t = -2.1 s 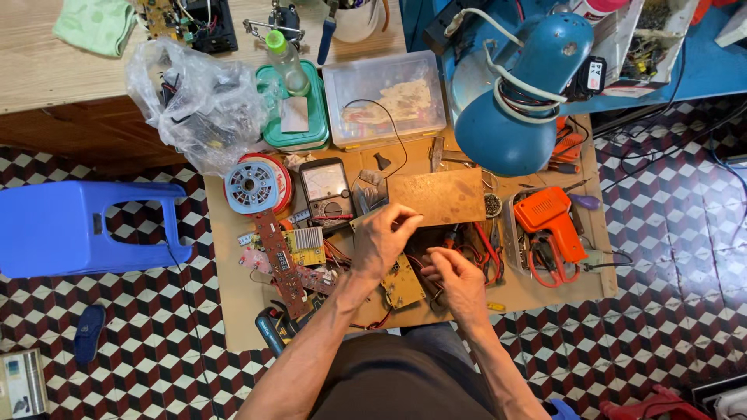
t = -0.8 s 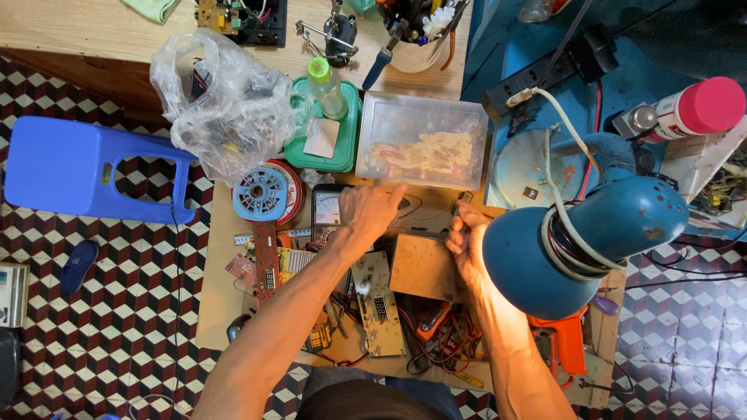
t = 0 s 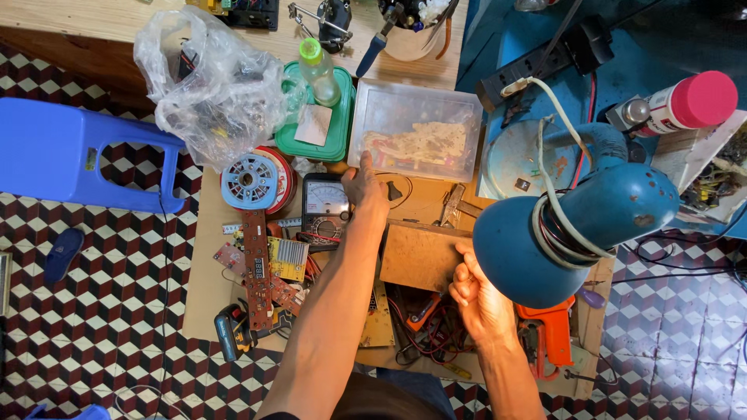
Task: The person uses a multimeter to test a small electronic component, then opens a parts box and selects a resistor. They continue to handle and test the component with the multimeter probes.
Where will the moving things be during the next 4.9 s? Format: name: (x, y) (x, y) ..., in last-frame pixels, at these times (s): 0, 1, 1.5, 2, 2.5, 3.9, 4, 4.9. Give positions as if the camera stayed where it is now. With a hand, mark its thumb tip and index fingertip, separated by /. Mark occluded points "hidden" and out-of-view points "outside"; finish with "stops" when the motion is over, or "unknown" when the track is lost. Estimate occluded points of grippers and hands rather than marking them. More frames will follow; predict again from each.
clear plastic parts box with hinged lid: (416, 131) (415, 132) (406, 151) (352, 239) (434, 272) (448, 277) (448, 277) (449, 284)
left hand: (365, 154)/(354, 171) (365, 149)/(367, 151) (354, 175)/(346, 163) (281, 263)/(291, 238) (350, 282)/(348, 265) (415, 320)/(414, 301) (422, 315)/(423, 300) (434, 310)/(430, 309)
right hand: (470, 253)/(460, 246) (447, 248)/(438, 241) (449, 247)/(440, 242) (421, 313)/(410, 306) (495, 340)/(477, 331) (506, 326)/(498, 325) (506, 326)/(497, 325) (524, 326)/(511, 317)

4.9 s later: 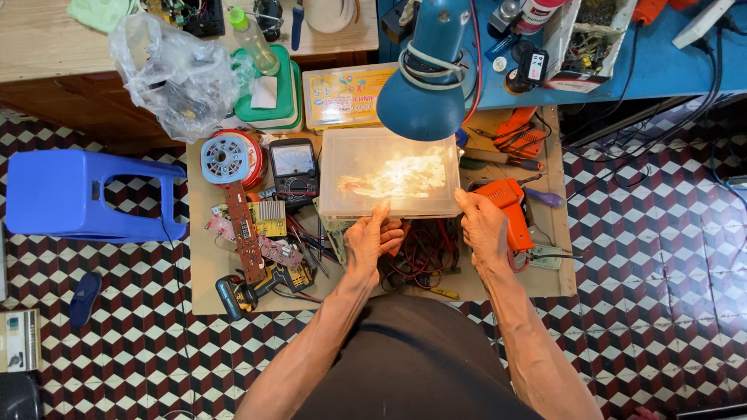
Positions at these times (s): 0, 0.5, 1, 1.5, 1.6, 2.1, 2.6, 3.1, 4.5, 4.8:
clear plastic parts box with hinged lid: (389, 174) (394, 181) (394, 185) (432, 148) (432, 148) (432, 148) (381, 179) (382, 182) (384, 179) (374, 190)
blue desk lamp: (428, 77) (428, 77) (417, 90) (438, 75) (439, 75) (498, 54) (481, 82) stops
left hand: (385, 204)/(389, 217) (376, 211)/(386, 224) (382, 218)/(385, 236) (482, 54)/(431, 5) (487, 39)/(449, 36) (540, 19)/outside (340, 163)/(309, 149) (327, 183)/(339, 179) (357, 224)/(348, 193) (332, 172)/(319, 156)
right hand: (460, 194)/(455, 200) (497, 166)/(486, 175) (441, 97)/(450, 79) (448, 103)/(463, 86) (453, 104)/(467, 84) (468, 109)/(473, 109) (458, 197)/(454, 219) (455, 160)/(431, 186) (458, 205)/(450, 213) (453, 224)/(447, 215)

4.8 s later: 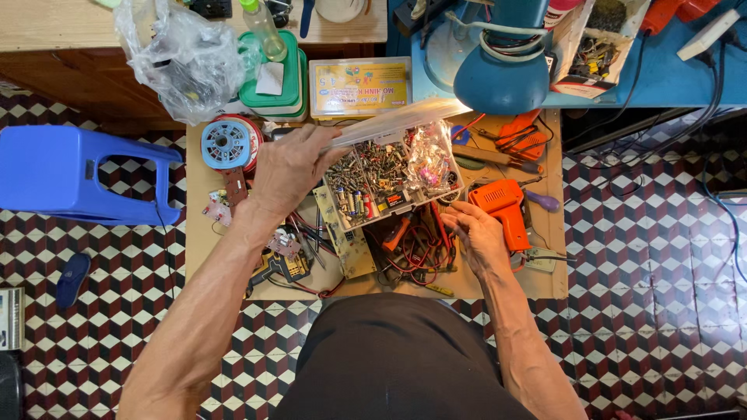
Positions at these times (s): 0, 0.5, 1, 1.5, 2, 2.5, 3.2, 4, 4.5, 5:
clear plastic parts box with hinged lid: (391, 170) (379, 177) (366, 180) (370, 180) (350, 171) (362, 163) (355, 150) (374, 142) (369, 134) (368, 132)
small clear bag of components: (428, 160) (428, 160) (428, 160) (428, 160) (428, 160) (428, 160) (425, 160) (371, 164) (346, 161) (346, 161)
left hand: (346, 150)/(334, 131) (327, 167)/(329, 147) (318, 177)/(327, 155) (321, 180)/(331, 155) (269, 110)/(266, 88) (292, 128)/(300, 135) (430, 170)/(412, 124) (363, 157)/(355, 144) (422, 177)/(420, 164) (427, 155)/(426, 148)
right hand: (462, 213)/(456, 203) (413, 203)/(412, 194) (390, 173)/(387, 172) (456, 172)/(452, 167) (443, 183)/(440, 171) (443, 183)/(441, 169) (448, 175)/(441, 169) (448, 175)/(443, 169) (447, 176)/(440, 170) (442, 177)/(437, 171)

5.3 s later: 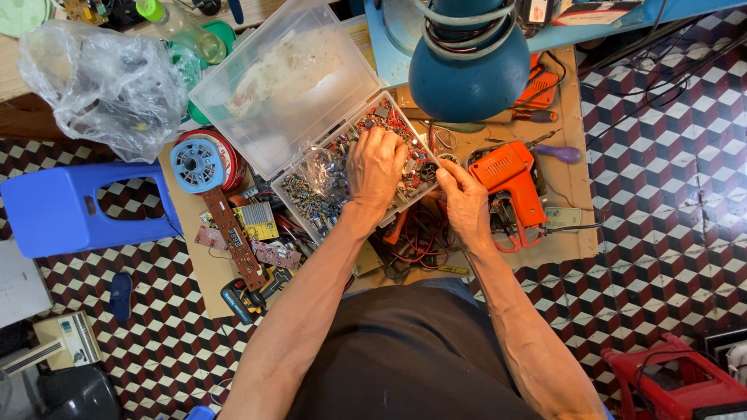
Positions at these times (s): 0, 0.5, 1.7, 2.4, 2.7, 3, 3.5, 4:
clear plastic parts box with hinged lid: (335, 152) (337, 152) (337, 151) (331, 152) (331, 152) (350, 155) stops
left hand: (404, 145)/(400, 144) (407, 149)/(407, 142) (408, 141)/(405, 135) (408, 147)/(406, 140) (409, 143)/(406, 140) (415, 143)/(414, 136) (413, 136)/(405, 139) (420, 140)/(419, 132)
right hand: (440, 171)/(433, 160) (441, 170)/(436, 161) (440, 171)/(435, 162) (441, 174)/(434, 166) (438, 174)/(434, 164) (450, 167)/(442, 163) outside outside

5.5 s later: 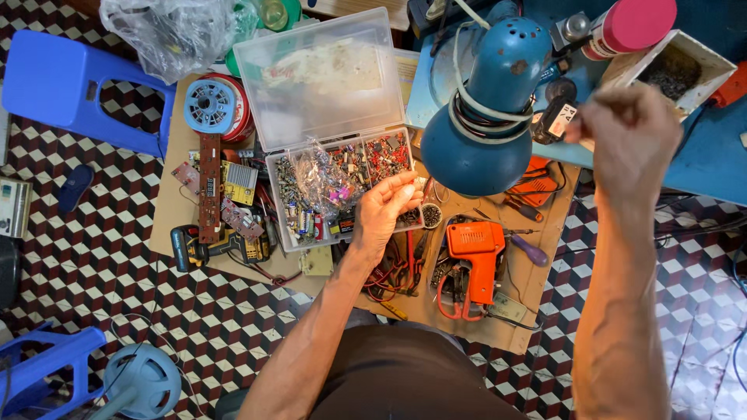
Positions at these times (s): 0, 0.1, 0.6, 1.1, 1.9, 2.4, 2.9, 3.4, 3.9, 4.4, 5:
red and black multimeter probe leads: (389, 276) (389, 276) (389, 276) (389, 276) (389, 276) (389, 276) (389, 276) (357, 278) (347, 298) (363, 292) (369, 291)
tiny resistor: (420, 180) (425, 181) (436, 190) (429, 195) (419, 189) (393, 191) (297, 222) hidden hidden hidden hidden
left hand: (410, 188)/(413, 174) (415, 189)/(419, 177) (426, 198)/(432, 184) (421, 195)/(424, 191) (416, 187)/(420, 187) (386, 193)/(385, 184) (290, 228)/(297, 232) (298, 293)/(304, 295) (332, 290)/(334, 283) (326, 297)/(325, 294) (359, 279)/(366, 265)
right hand: (593, 109)/(593, 109) (544, 172)/(543, 163) (453, 199)/(446, 186) (522, 178)/(519, 170) (573, 137)/(580, 113) (582, 129)/(598, 107) (394, 288)/(396, 271) (349, 306)/(350, 294) (322, 323)/(323, 309) (389, 303)/(404, 283) (393, 305)/(411, 287)

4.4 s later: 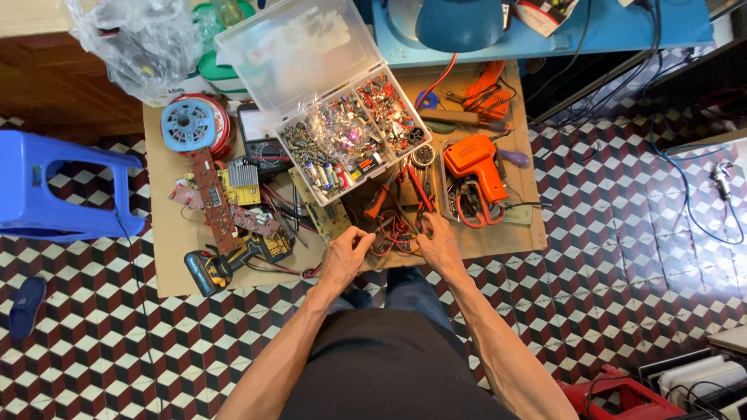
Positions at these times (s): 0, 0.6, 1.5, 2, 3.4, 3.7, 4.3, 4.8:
red and black multimeter probe leads: (397, 231) (403, 225) (378, 246) (382, 243) (371, 246) (383, 240) (463, 201) (503, 213)
left hand: (371, 234)/(367, 239) (393, 208)/(392, 199) (350, 230)/(351, 229) (309, 246)/(309, 250) (358, 232)/(363, 236) (349, 223)/(352, 230) (331, 208)/(329, 213) (335, 240)/(333, 242)
right hand: (422, 232)/(426, 212) (429, 222)/(435, 207) (388, 249)/(387, 238) (387, 257)/(386, 248) (372, 267)/(374, 258) (415, 207)/(394, 210) (531, 165)/(508, 156) (512, 170)/(503, 167)

